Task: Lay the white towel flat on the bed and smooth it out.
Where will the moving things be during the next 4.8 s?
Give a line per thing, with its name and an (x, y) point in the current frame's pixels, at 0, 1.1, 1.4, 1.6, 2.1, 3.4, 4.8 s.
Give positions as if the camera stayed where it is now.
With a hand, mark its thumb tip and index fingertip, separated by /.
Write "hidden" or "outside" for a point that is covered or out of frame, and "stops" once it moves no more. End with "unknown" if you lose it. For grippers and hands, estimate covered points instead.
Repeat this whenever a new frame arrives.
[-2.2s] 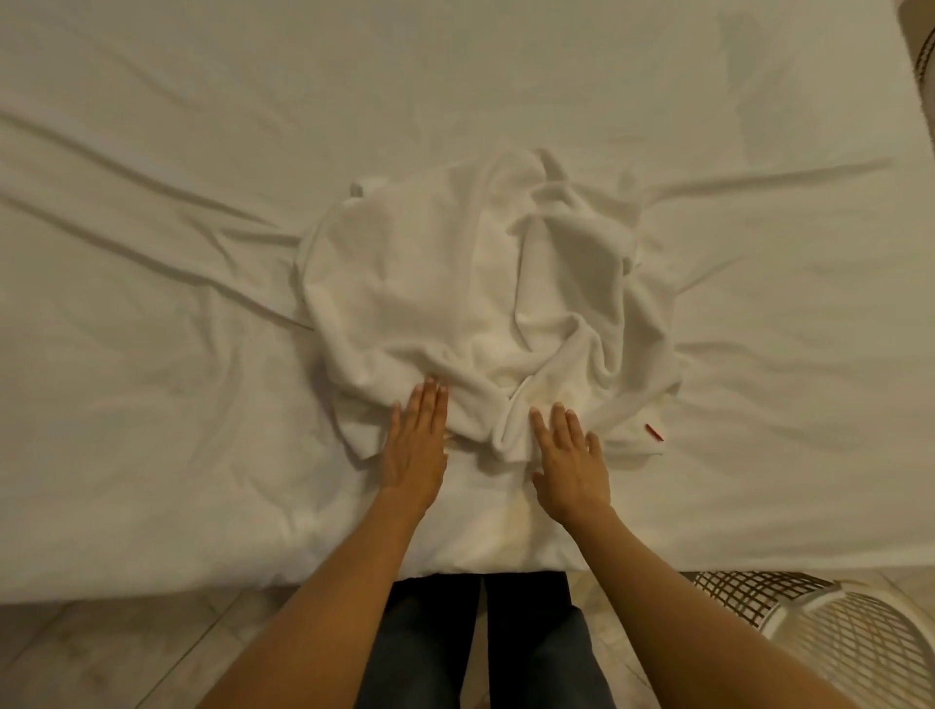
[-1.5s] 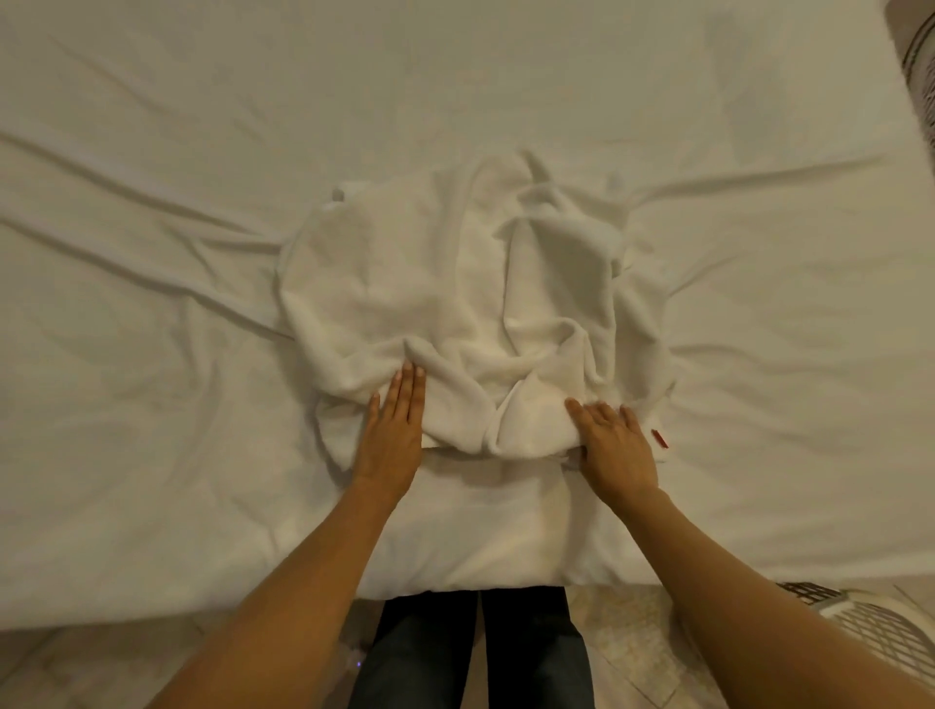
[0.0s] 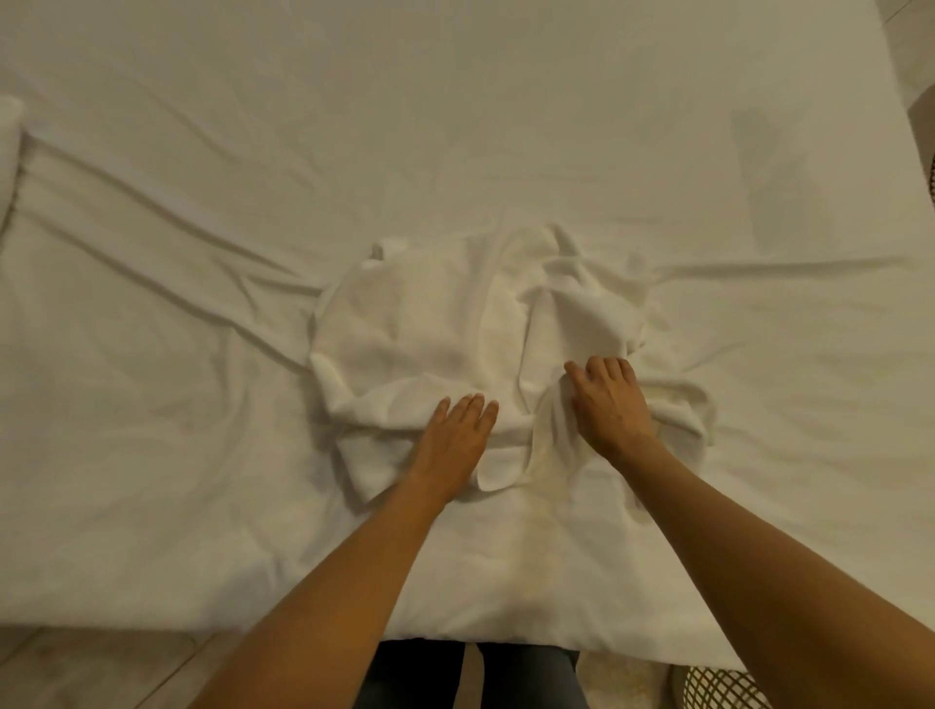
white towel: (504, 358) (502, 357) (504, 360) (504, 360) (505, 365) (497, 350) (459, 8)
left hand: (475, 449)/(490, 393) (468, 487)/(465, 458) (465, 479)/(456, 461) (444, 481)/(453, 431) (420, 446)/(435, 414) (350, 344)/(362, 349) (179, 81)/(218, 14)
right hand: (583, 399)/(576, 370) (602, 441)/(594, 442) (624, 445)/(606, 423) (613, 431)/(597, 411) (617, 435)/(598, 401) (638, 334)/(607, 310) (749, 45)/outside

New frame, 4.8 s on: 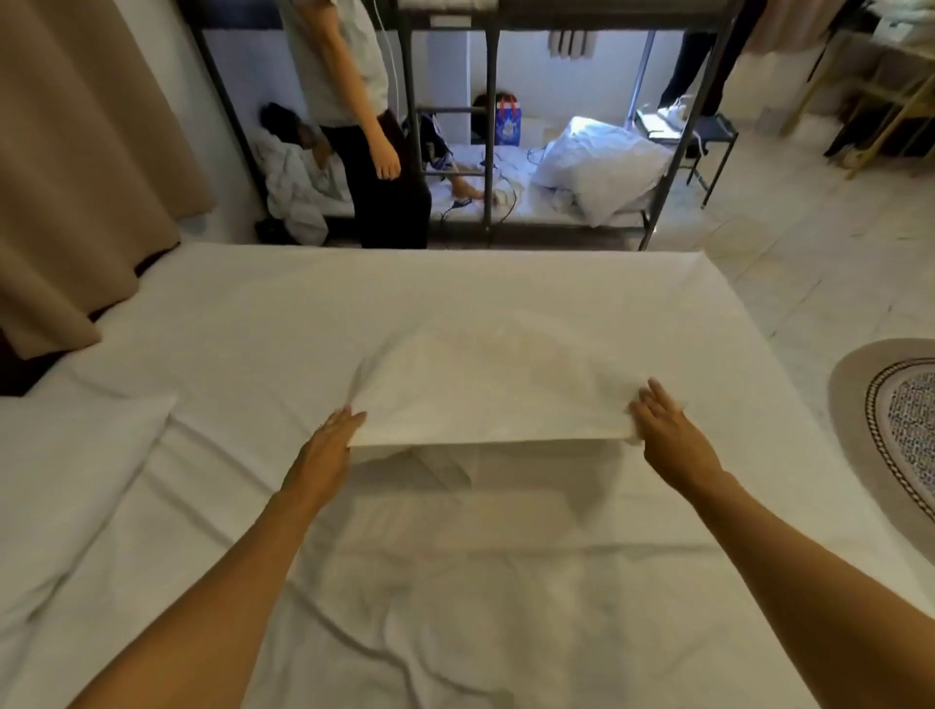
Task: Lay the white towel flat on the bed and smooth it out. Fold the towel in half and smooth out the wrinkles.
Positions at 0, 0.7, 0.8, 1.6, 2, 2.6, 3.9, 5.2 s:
white towel: (494, 392) (491, 468) (493, 487) (497, 543) (494, 543) (493, 549) (493, 549) (500, 541)
left hand: (329, 447)/(358, 409) (331, 569)/(380, 520) (325, 606)/(374, 558) outside/(392, 686) outside/(419, 673) (460, 646)/(458, 606) (447, 504)/(458, 473) (474, 472)/(477, 474)
right hand: (669, 437)/(644, 406) (674, 587)/(627, 545) (683, 615)/(634, 578) outside/(625, 691) outside/(622, 689) outside/(605, 671) (482, 641)/(517, 632) (491, 610)/(500, 623)

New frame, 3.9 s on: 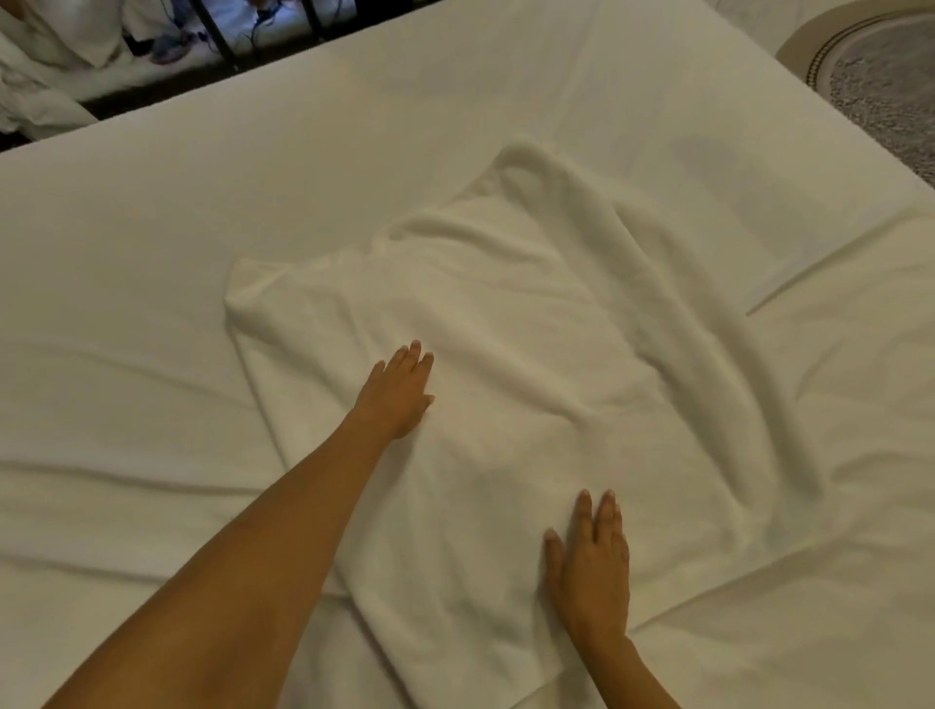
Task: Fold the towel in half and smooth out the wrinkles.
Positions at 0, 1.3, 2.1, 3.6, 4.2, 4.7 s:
white towel: (519, 417) (520, 402) (516, 398) (475, 348) (540, 328) hidden
left hand: (432, 390)/(427, 346) (447, 337)/(452, 337) (435, 306)/(437, 308) (286, 179)/(320, 175) outside unknown
right hand: (553, 527)/(587, 494) (546, 486)/(560, 493) (557, 499)/(561, 498) (727, 387)/(704, 315) outside unknown

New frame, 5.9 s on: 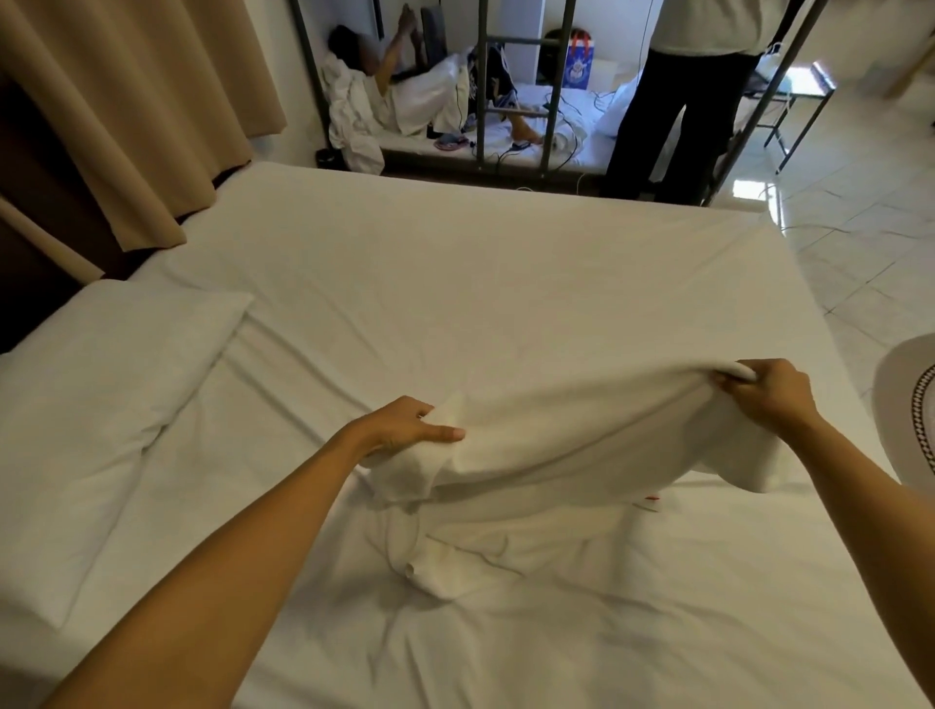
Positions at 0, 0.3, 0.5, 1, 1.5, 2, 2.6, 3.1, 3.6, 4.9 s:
white towel: (555, 465) (560, 459) (556, 458) (529, 454) (539, 299) (535, 246) (504, 430) (507, 453) (499, 493) (501, 481)
left hand: (465, 434)/(448, 440) (475, 422)/(470, 420) (451, 399)/(457, 396) (418, 360)/(411, 355) (494, 120)/(497, 111) (427, 261)/(434, 233) (383, 493)/(416, 458) (362, 541)/(404, 499) (361, 597)/(400, 560) (439, 405)/(433, 385)
right hand: (720, 375)/(720, 381) (746, 371)/(746, 379) (727, 369)/(726, 378) (692, 382)/(679, 373) (694, 164)/(679, 140) (684, 287)/(657, 258) (653, 528)/(624, 503) (689, 538)/(661, 510) (660, 637)/(624, 607) (564, 411)/(567, 387)

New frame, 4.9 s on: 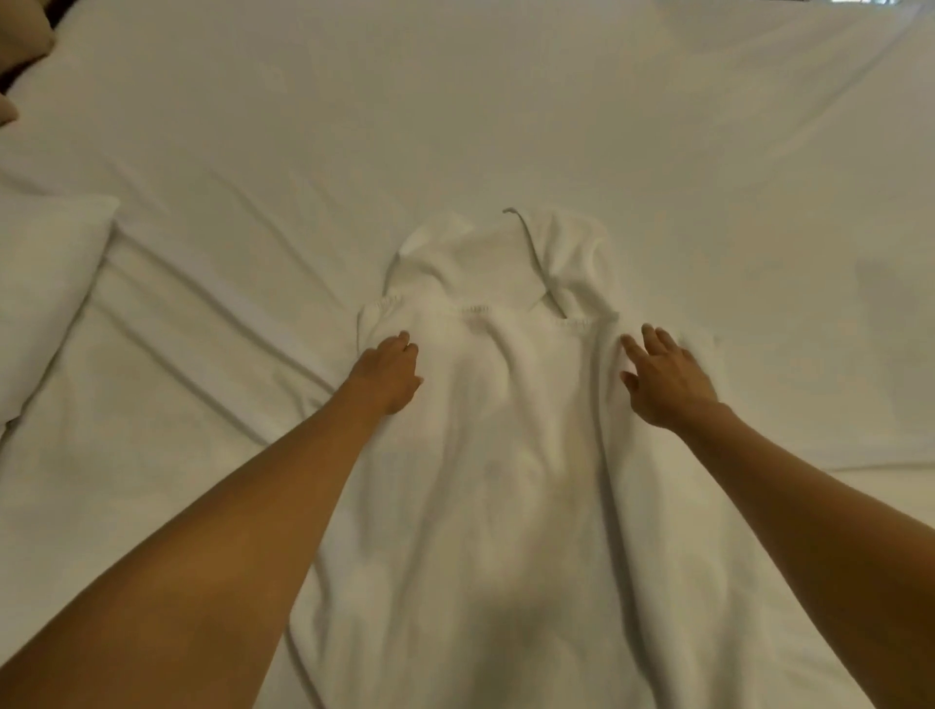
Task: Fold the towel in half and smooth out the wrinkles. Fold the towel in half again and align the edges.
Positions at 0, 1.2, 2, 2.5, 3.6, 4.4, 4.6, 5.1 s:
white towel: (526, 482) (494, 394) (483, 396) (492, 439) (492, 440) (504, 442) (502, 439) (509, 433)
left hand: (421, 372)/(411, 336) (345, 222)/(335, 229) (439, 296)/(414, 263) (463, 442)/(448, 431) (453, 701)/(434, 587) (461, 642)/(471, 571) (458, 650)/(469, 575) (378, 665)/(403, 585)
right hand: (625, 370)/(628, 329) (621, 250)/(626, 246) (544, 291)/(544, 258) (580, 441)/(572, 402) (703, 598)/(695, 552) (853, 636)/(830, 597) (838, 640)/(809, 554) (648, 660)/(625, 582)

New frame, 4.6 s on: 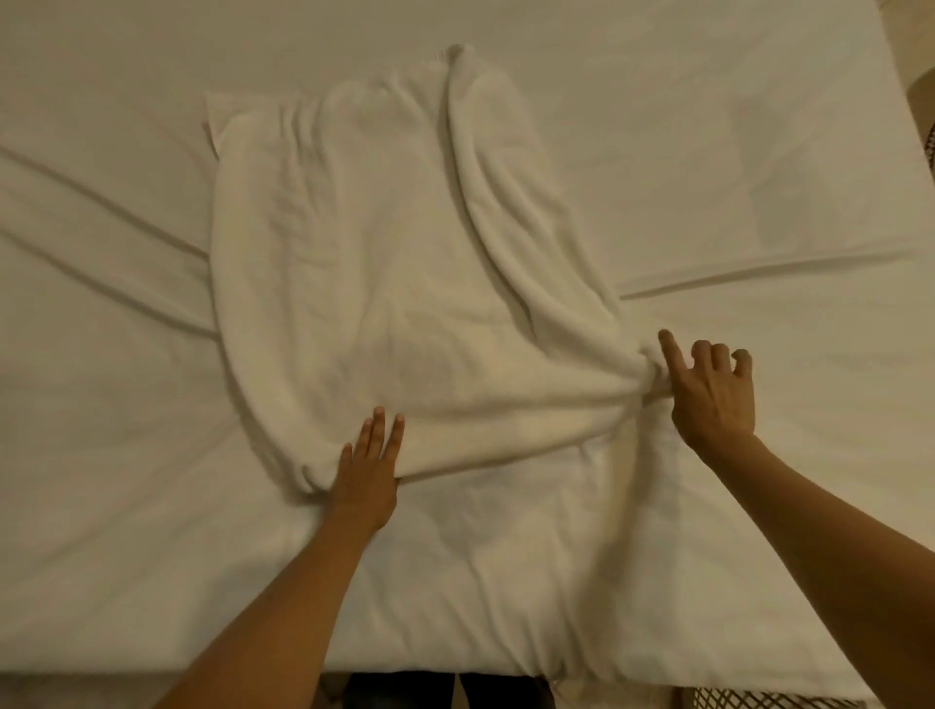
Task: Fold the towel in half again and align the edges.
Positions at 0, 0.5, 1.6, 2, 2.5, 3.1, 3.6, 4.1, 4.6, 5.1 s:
white towel: (412, 289) (420, 287) (411, 273) (388, 225) outside (396, 241) (395, 126) outside (363, 230) (394, 290)
left hand: (393, 475)/(395, 412) (323, 497)/(338, 431) (286, 460)/(300, 414) (218, 369)/(244, 325) outside outside outside unknown
right hand: (698, 403)/(675, 340) (556, 457)/(534, 399) (588, 383)/(556, 352) (612, 274)/(592, 260) outside outside outside unknown

